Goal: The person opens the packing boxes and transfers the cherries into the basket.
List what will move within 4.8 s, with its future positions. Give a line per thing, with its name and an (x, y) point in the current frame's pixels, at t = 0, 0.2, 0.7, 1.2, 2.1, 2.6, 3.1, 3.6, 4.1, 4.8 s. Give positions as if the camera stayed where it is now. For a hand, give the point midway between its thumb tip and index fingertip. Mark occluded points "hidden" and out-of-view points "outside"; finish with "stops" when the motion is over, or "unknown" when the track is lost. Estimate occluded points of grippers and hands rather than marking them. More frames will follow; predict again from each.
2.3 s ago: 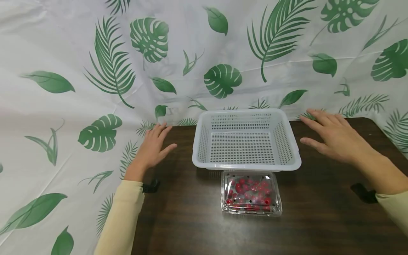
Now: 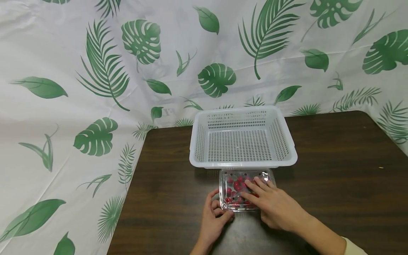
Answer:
clear plastic clamshell box: (248, 190) (248, 190) (247, 189) (248, 189) (246, 190) (245, 190) (243, 192) (243, 197) (244, 201) (248, 206)
left hand: (228, 199) (228, 199) (227, 198) (227, 198) (226, 197) (224, 197) (222, 199) (221, 202) (222, 211) (217, 207)
right hand: (253, 202) (252, 202) (250, 200) (250, 199) (247, 195) (247, 188) (246, 181) (244, 179) (249, 173) (266, 170)

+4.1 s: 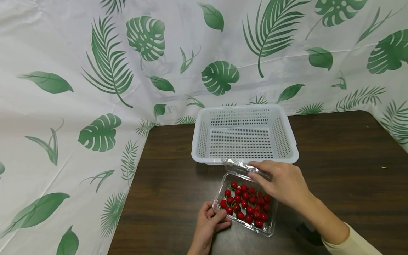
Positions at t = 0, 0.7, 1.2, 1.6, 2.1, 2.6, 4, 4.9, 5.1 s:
clear plastic clamshell box: (247, 198) (250, 202) (253, 204) (257, 204) (258, 201) (258, 198) (255, 192) stops
left hand: (224, 208) (219, 203) (217, 195) (216, 186) (216, 179) (218, 174) (218, 168) (208, 170) (205, 173)
right hand: (251, 170) (268, 167) (289, 174) (297, 183) (303, 193) (305, 195) (300, 188) (307, 180) (309, 178)

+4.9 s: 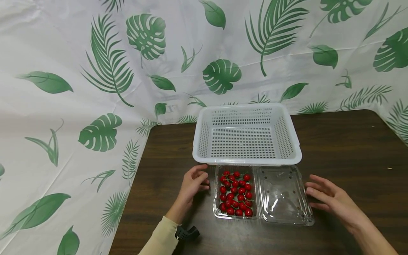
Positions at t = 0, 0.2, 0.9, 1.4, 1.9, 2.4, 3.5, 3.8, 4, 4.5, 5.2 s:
single red cherry: hidden hidden hidden hidden hidden hidden (230, 200) (234, 185) (240, 176) (257, 154) (261, 154)
left hand: (209, 171) (206, 173) (210, 185) (218, 188) stops
right hand: (310, 182) (313, 180) (264, 183) (234, 200) (228, 206) (226, 209) (232, 201) (237, 188) (241, 178) (257, 155) (261, 154)

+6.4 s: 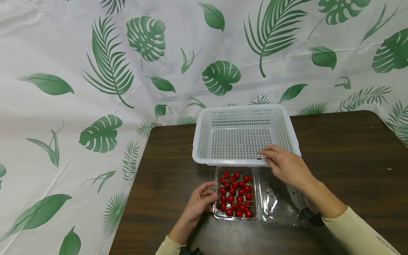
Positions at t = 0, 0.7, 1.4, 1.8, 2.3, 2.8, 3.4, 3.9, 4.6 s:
pair of red cherries: hidden hidden hidden (227, 204) (228, 204) (229, 203) (235, 194) (236, 177) (254, 152)
right hand: (263, 157) (238, 192) (236, 208) (237, 210) (239, 209) (238, 206) (237, 202) (242, 178) (260, 153)

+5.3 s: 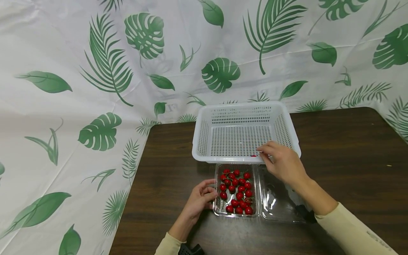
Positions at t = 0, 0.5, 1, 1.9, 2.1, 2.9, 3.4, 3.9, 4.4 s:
small bunch of red cherries: hidden (243, 203) (241, 203) (237, 198) (236, 197) (237, 199) (237, 198) (237, 197) (235, 193)
right hand: (259, 154) (244, 197) (247, 202) (244, 202) (245, 200) (242, 199) (241, 197) (239, 195) (237, 192)

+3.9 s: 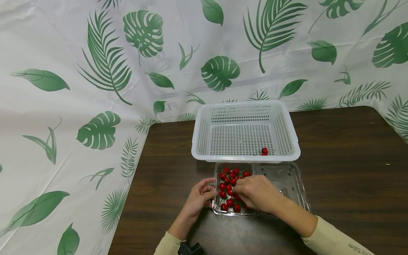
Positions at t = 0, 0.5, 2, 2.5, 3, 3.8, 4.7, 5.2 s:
small bunch of red cherries: (237, 196) (235, 192) (260, 150) (262, 149) (266, 145) stops
handful of red cherries: hidden hidden (233, 179) (233, 179) (233, 179) (229, 178) (230, 186) (229, 191)
right hand: (238, 194) (236, 191) (263, 147) (264, 148) (258, 152) (230, 180) (232, 190) (231, 193)

